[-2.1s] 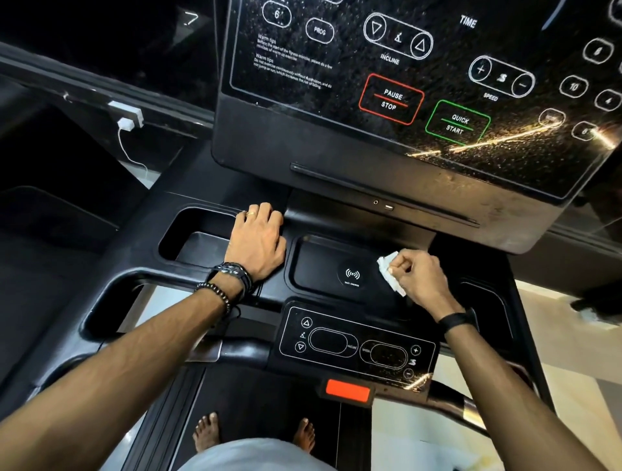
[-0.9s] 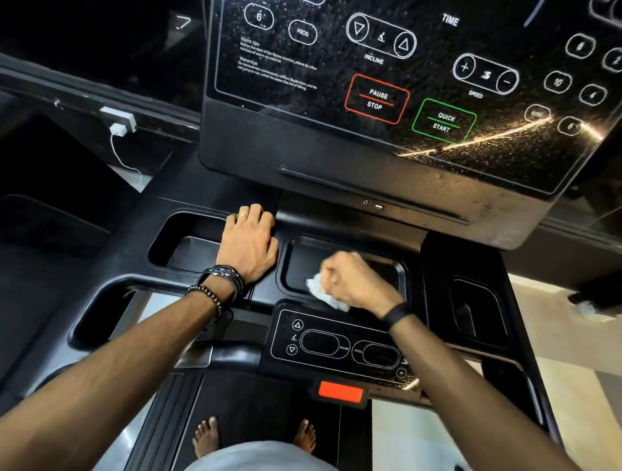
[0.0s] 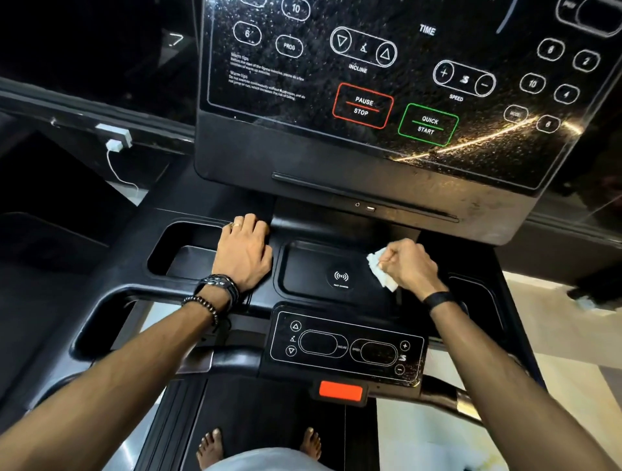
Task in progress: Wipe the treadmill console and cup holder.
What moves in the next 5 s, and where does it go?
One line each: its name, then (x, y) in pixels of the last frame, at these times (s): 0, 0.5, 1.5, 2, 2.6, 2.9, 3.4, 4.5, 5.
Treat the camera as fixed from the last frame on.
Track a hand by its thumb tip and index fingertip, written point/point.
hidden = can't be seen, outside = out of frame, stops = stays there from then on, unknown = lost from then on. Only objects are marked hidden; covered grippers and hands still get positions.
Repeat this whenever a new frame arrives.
crumpled white wipe: (382, 269) (390, 301) (435, 339) (430, 328) (420, 314) (436, 321) (427, 309) (422, 322) (428, 329)
left hand: (268, 248)/(260, 242) (268, 251)/(261, 243) (294, 256)/(294, 251) (292, 259)/(292, 253) (293, 255)/(293, 247) (294, 255)/(293, 247) (294, 256)/(293, 249) (336, 266)/(333, 253) (383, 277)/(375, 265)
right hand: (382, 266)/(384, 269) (390, 309)/(391, 309) (432, 356)/(450, 351) (424, 352)/(436, 341) (420, 324)/(420, 316) (439, 320)/(439, 320) (428, 306)/(431, 309) (413, 329)/(417, 329) (425, 328)/(425, 331)

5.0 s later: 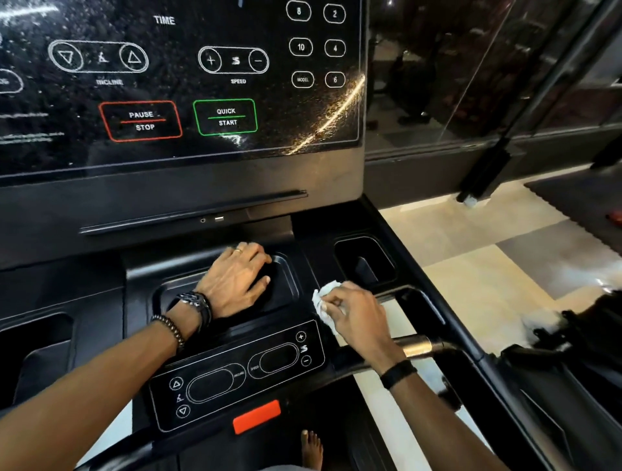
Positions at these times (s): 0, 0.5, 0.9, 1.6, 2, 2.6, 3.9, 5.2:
crumpled white wipe: (326, 302) (300, 251) (297, 242) (325, 257) (305, 238) (341, 276) (338, 302) (408, 283)
left hand: (266, 276)/(259, 266) (272, 275)/(265, 261) (276, 269)/(265, 260) (297, 255)/(293, 253) (296, 254)/(291, 251) (301, 249)/(297, 248) (332, 244)/(326, 242) (334, 245)/(327, 243)
right hand: (322, 303)/(323, 305) (308, 253)/(303, 256) (301, 239)/(298, 243) (324, 258)/(323, 261) (309, 236)/(310, 244) (345, 274)/(341, 275) (334, 307)/(338, 297) (370, 263)/(402, 271)

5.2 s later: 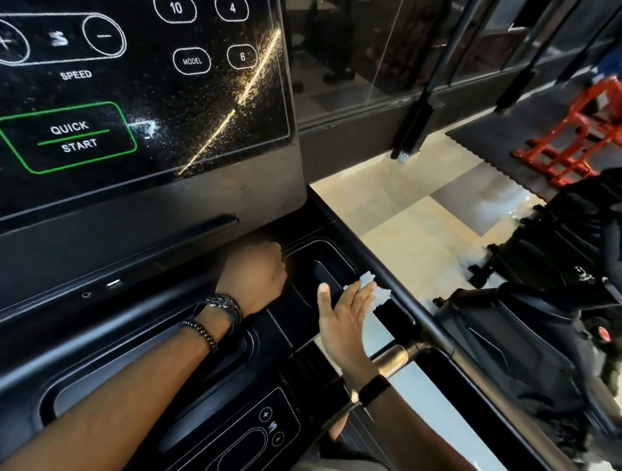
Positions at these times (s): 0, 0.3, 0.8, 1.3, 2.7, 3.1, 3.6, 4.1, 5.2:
crumpled white wipe: (372, 290) (376, 252) (371, 245) (359, 236) (375, 249) (373, 247) (372, 245) (370, 244) (399, 270)
left hand: (283, 264)/(275, 261) (283, 264)/(274, 261) (281, 266)/(271, 267) (283, 265)/(273, 265) (284, 266)/(277, 248) stops
right hand: (328, 279)/(363, 275) (338, 258)/(365, 251) (348, 269)/(360, 258) (347, 263)/(339, 240) (365, 248)/(368, 253) (375, 241)/(372, 262) (375, 237)/(369, 266) (378, 225)/(360, 253) (398, 253)/(382, 278)

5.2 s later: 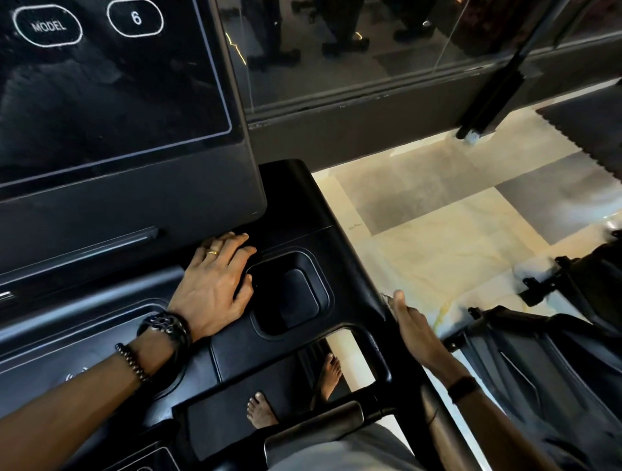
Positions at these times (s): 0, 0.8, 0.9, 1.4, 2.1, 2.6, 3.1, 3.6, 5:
crumpled white wipe: (391, 302) (351, 259) (340, 243) (327, 222) (332, 217) (312, 198) (306, 209) (319, 201) (289, 177)
left hand: (248, 276)/(246, 253) (247, 277)/(248, 256) (247, 278)/(247, 256) (247, 280)/(247, 257) (227, 297)/(235, 269) stops
right hand: (389, 284)/(372, 305) (315, 281)/(348, 254) (310, 253)/(346, 237) (298, 246)/(324, 223) (311, 222)/(330, 209) (295, 224)/(308, 199) (296, 240)/(306, 206) (314, 208)/(316, 193) (268, 206)/(283, 173)

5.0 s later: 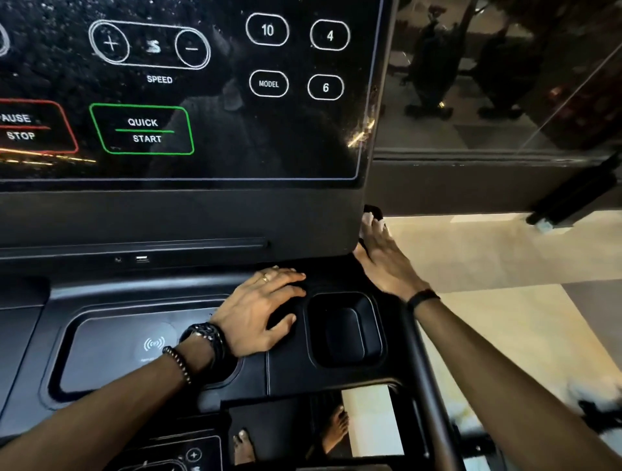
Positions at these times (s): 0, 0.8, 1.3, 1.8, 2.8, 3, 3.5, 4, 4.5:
crumpled white wipe: (371, 222) (388, 264) (385, 267) (366, 247) (287, 266) (289, 313) (280, 338) (269, 284) (256, 333)
left hand: (293, 315)/(302, 293) (292, 319)/(301, 293) (292, 322)/(303, 299) (267, 333)/(281, 303) (255, 329)/(263, 295) (255, 329)/(262, 297) (251, 329)/(261, 299) (248, 327)/(259, 290) (237, 319)/(259, 300)
right hand: (346, 243)/(364, 217) (369, 285)/(385, 260) (362, 285)/(381, 260) (333, 270)/(353, 241) (257, 301)/(278, 262) (264, 366)/(283, 307) (246, 401)/(272, 338) (237, 323)/(269, 276) (235, 381)/(248, 328)

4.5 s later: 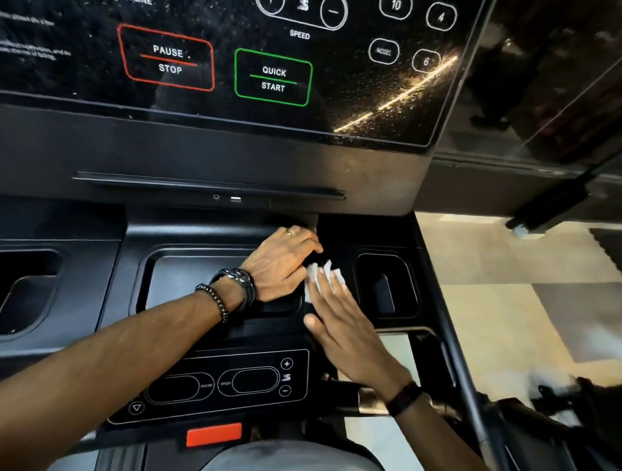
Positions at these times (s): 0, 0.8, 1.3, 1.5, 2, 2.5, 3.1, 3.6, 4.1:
crumpled white wipe: (323, 277) (350, 309) (380, 314) (434, 313) (453, 336) (460, 340) (476, 372) (491, 402) (483, 383)
left hand: (301, 266)/(314, 254) (325, 283)/(328, 270) (330, 300)/(335, 287) (328, 304)/(334, 290) (327, 308)/(335, 294) (367, 316)/(370, 297) (450, 350)/(449, 324) (470, 352)/(459, 332) (469, 353)/(459, 332)
right hand: (308, 314)/(313, 274) (326, 348)/(341, 302) (359, 345)/(380, 305) (400, 329)/(422, 306) (417, 334)/(446, 335) (448, 334)/(447, 336) (499, 384)/(474, 409) (524, 378)/(475, 392) (503, 364)/(465, 377)

